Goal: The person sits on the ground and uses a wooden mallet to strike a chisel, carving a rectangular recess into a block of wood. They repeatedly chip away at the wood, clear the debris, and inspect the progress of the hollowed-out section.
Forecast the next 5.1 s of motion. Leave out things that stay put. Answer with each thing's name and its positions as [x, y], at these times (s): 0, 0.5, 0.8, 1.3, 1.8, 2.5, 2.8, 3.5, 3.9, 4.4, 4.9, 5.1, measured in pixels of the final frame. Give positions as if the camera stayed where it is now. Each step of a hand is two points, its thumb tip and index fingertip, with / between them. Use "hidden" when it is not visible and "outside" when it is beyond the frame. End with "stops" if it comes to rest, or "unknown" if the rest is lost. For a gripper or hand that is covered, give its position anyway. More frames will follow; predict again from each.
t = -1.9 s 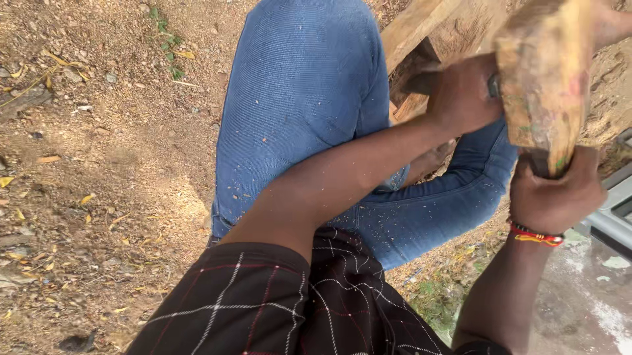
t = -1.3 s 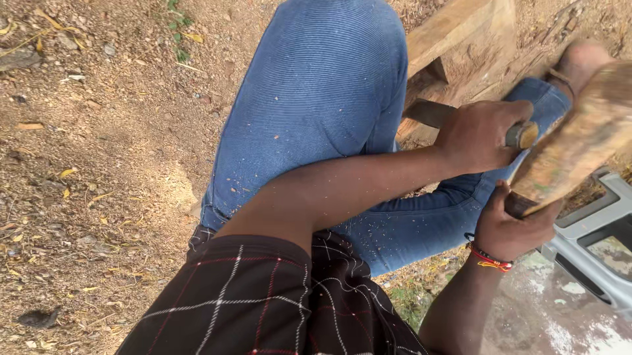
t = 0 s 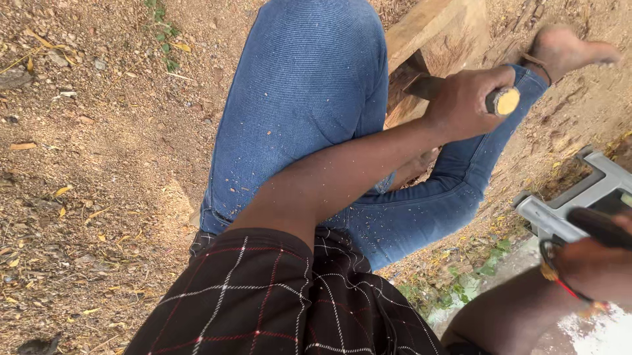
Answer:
wooden mallet: [604, 229] [571, 239] [606, 198] [604, 193] [604, 208] [594, 244] [536, 131] [576, 219] [575, 194] [557, 139] [498, 141] [562, 165]
wide chisel with dark metal handle: [457, 94] [468, 97] [472, 91] [472, 98] [470, 94] [475, 97] [449, 83] [472, 100] [476, 99] [465, 97] [425, 97] [469, 114]
left hand: [512, 106]/[508, 86] [523, 115]/[523, 90] [530, 106]/[516, 91] [531, 115]/[521, 98] [532, 106]/[516, 94] [541, 109]/[520, 97] [527, 117]/[513, 102] [533, 113]/[510, 105] [534, 111]/[518, 101] [513, 128]/[509, 99] [492, 123]/[485, 107] [513, 141]/[506, 120]
right hand: [618, 233]/[626, 234] [592, 221]/[589, 221] [575, 191]/[598, 207] [544, 181]/[597, 198] [558, 187]/[584, 193] [564, 211]/[591, 220] [538, 194]/[553, 197] [555, 188]/[583, 207] [519, 184]/[566, 195] [508, 175]/[552, 189] [496, 203]/[512, 202] [503, 192]/[532, 204]

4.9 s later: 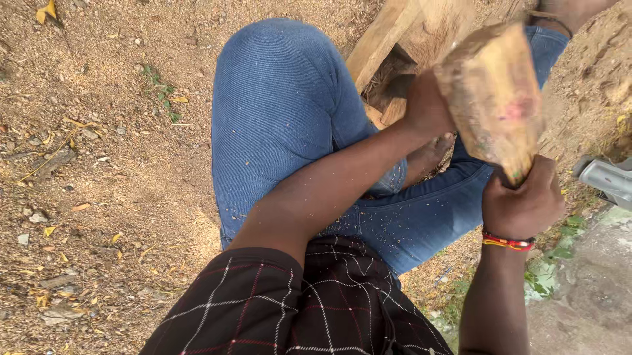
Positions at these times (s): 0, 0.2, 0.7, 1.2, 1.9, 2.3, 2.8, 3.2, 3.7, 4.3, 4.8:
wooden mallet: [496, 108] [566, 117] [569, 140] [502, 95] [549, 106] [437, 79] [424, 89] [420, 92] [420, 108] [414, 117] [422, 115]
wide chisel with dark metal handle: [405, 86] [453, 90] [443, 81] [401, 77] [432, 102] [451, 114] [438, 103] [443, 117] [439, 79] [449, 76] [437, 97]
left hand: [480, 93]/[469, 79] [506, 106]/[493, 86] [497, 83]/[484, 68] [485, 83]/[469, 65] [486, 104]/[473, 92] [498, 140]/[497, 114] [485, 125]/[474, 104] [490, 134]/[475, 123] [446, 98]/[454, 68] [465, 97]/[449, 86] [441, 119]/[447, 103]
right hand: [512, 172]/[527, 168] [510, 160]/[544, 166] [519, 155]/[558, 159] [504, 158]/[526, 156] [473, 161]/[516, 162] [411, 141]/[414, 134] [407, 147]/[410, 139] [396, 143]/[401, 132] [396, 140]/[401, 136] [392, 141]/[400, 131] [402, 138]/[407, 131]

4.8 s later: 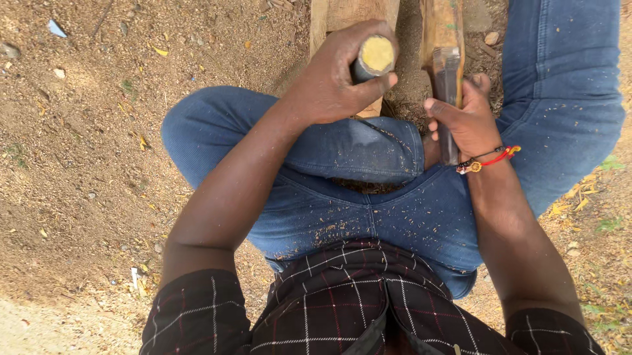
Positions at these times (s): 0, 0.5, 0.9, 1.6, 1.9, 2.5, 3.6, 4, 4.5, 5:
wooden mallet: [444, 59] [602, 108] [471, 73] [377, 77] [471, 66] [429, 67] [479, 124] [363, 140] [370, 145] [390, 105]
wide chisel with dark metal handle: [370, 62] [358, 75] [337, 80] [336, 92] [341, 78] [338, 26] [357, 92] [340, 95] [322, 97] [307, 100]
left hand: [396, 81]/[388, 59] [398, 86]/[369, 74] [366, 84]/[347, 82] [365, 87]/[349, 83] [377, 82]/[356, 78] [376, 46]/[343, 43] [389, 105]/[367, 98] [369, 117]/[356, 105] [343, 113]/[346, 92] [329, 109]/[335, 93]
right hand: [425, 103]/[437, 87] [480, 108]/[529, 94] [434, 132]/[469, 102] [431, 127]/[453, 89] [426, 115]/[458, 87] [411, 101]/[415, 109] [442, 129]/[464, 114] [462, 158]/[470, 133] [461, 180]/[482, 155] [444, 155]/[476, 125]

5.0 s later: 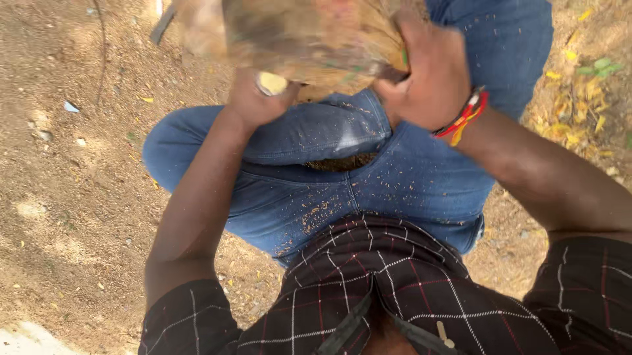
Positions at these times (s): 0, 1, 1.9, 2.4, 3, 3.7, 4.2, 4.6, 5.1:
wooden mallet: [311, 39] [293, 40] outside [359, 13] [360, 16] [298, 32] [304, 42] [360, 17] [364, 22]
wide chisel with dark metal handle: [272, 83] [269, 85] [274, 60] [280, 32] [281, 49] [285, 67] [286, 49] [288, 31] outside
left hand: [292, 84]/[295, 70] [294, 76]/[288, 54] [306, 66]/[283, 67] [310, 55]/[291, 25] [319, 49]/[306, 59] [306, 67]/[305, 48] [332, 72]/[333, 49] [320, 34]/[304, 41] outside
right hand: [382, 70]/[389, 25] [375, 52]/[372, 13] [363, 55]/[373, 44] [359, 64]/[365, 61] [362, 64]/[367, 58] [369, 71]/[366, 22] [380, 67]/[378, 26] [358, 78]/[367, 77] [366, 73]/[369, 72]

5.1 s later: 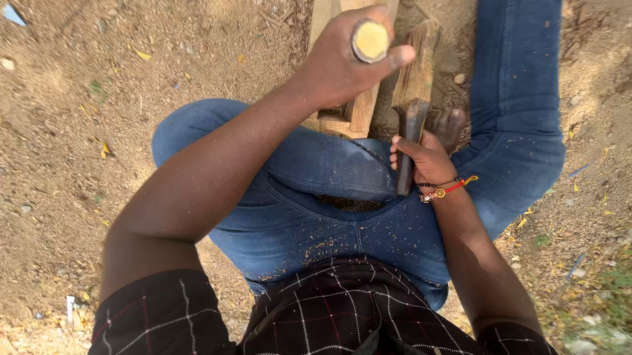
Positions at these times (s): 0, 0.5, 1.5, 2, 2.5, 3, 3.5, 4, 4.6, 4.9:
wooden mallet: [415, 97] [410, 52] [407, 93] [407, 92] [410, 94] [407, 106] stops
wide chisel with dark metal handle: [367, 43] [376, 70] [365, 63] [363, 34] [295, 44] [243, 52] [206, 57] [234, 50] stops
wood block with rectangular recess: [354, 64] [354, 64] [354, 64] [354, 64] [354, 64] [354, 64] [354, 64] [354, 64] [341, 54] [380, 33]
left hand: [412, 57]/[382, 55] [406, 90]/[390, 72] [391, 78]/[383, 60] [384, 41]/[372, 31] unknown
right hand: [397, 140]/[398, 139] [402, 137]/[396, 129] [400, 131]/[399, 129] [400, 128]/[397, 126] [400, 131]/[406, 125] outside outside [419, 74]/[430, 61] [406, 68]/[418, 60] [378, 73]/[403, 44]

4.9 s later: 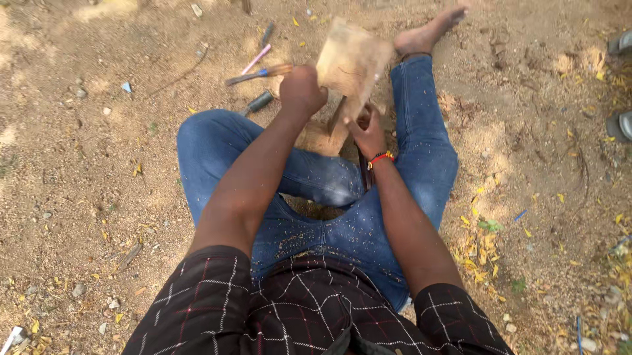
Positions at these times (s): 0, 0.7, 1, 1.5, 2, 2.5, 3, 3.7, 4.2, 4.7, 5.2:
wood block with rectangular recess: [344, 84] [353, 58] [319, 78] [321, 96] [317, 102] [323, 102] [318, 105] [298, 107] [331, 119] [325, 113] [329, 120]
left hand: [322, 88]/[314, 78] [289, 74]/[299, 44] [275, 113]/[313, 124] [290, 112]/[320, 133] [295, 108]/[326, 126] [310, 111]/[330, 128] [302, 107]/[325, 123] [280, 104]/[304, 120] [303, 123]/[327, 147] [299, 114]/[324, 142] [302, 112]/[325, 142]
right hand: [348, 122]/[364, 107] [335, 167]/[351, 134] [349, 174]/[338, 154] [341, 187]/[348, 157] [352, 134]/[380, 88] [299, 194]/[318, 165] [319, 181]/[337, 166] [326, 196]/[340, 162] [380, 139]/[346, 141] [382, 130]/[351, 146] [381, 129]/[351, 144]

